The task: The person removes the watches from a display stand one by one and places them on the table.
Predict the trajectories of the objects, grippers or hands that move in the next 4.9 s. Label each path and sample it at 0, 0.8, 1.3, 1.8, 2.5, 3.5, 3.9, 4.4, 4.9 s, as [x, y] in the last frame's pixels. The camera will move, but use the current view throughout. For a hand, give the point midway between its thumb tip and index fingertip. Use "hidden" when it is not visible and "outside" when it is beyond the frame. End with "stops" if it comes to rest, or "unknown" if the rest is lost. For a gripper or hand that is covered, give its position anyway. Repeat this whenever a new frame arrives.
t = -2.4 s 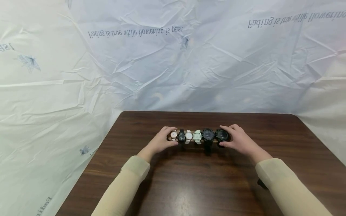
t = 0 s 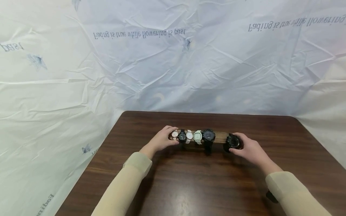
black round digital watch: [233, 142] [234, 147] [235, 147] [234, 151] [226, 155] [204, 154] [199, 154] [193, 154] [183, 165]
right hand: [234, 143] [236, 147] [236, 146] [235, 151] [226, 154] [205, 154] [200, 154] [193, 154] [184, 163]

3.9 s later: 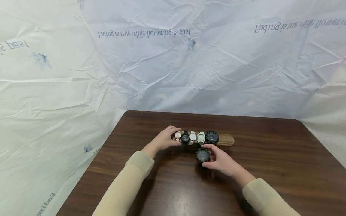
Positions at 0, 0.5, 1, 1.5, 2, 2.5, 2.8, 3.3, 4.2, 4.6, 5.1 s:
black round digital watch: [203, 156] [196, 156] [186, 166] [183, 166] [179, 166] [177, 166] stops
right hand: [203, 156] [196, 155] [188, 165] [183, 165] [179, 164] [176, 163] [174, 163] [174, 162] [180, 158] [186, 155] [196, 150]

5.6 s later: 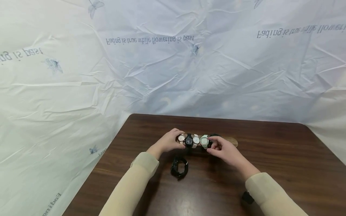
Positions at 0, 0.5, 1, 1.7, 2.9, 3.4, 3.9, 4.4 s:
black round watch with long strap: [215, 142] [216, 142] [215, 141] [216, 141] [221, 141] [224, 142] [229, 142] [229, 142]
right hand: [209, 145] [215, 141] [220, 138] [216, 140] [223, 142] [226, 142] [231, 142] [232, 142]

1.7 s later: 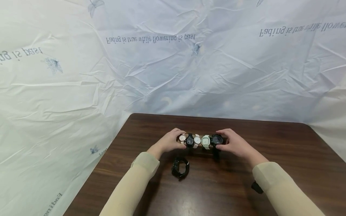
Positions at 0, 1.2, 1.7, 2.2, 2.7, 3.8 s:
black round watch with long strap: [217, 141] [222, 142] [225, 142] [231, 142] [231, 142] [235, 143]
right hand: [218, 140] [225, 142] [228, 142] [233, 142] [234, 142] [238, 144]

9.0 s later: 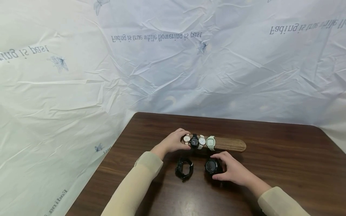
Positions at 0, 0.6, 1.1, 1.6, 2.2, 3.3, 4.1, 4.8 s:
right hand: [214, 168] [211, 168] [210, 170] [210, 170] [209, 169] [215, 156] [218, 147] [212, 144]

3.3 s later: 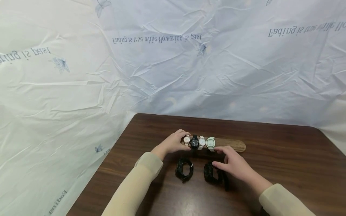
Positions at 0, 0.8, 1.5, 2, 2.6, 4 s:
pale green square digital watch: [211, 143] [211, 143] [211, 143] [210, 143] [211, 143] [221, 144]
right hand: [215, 157] [218, 147] [212, 144] [211, 145] [212, 145] [221, 145]

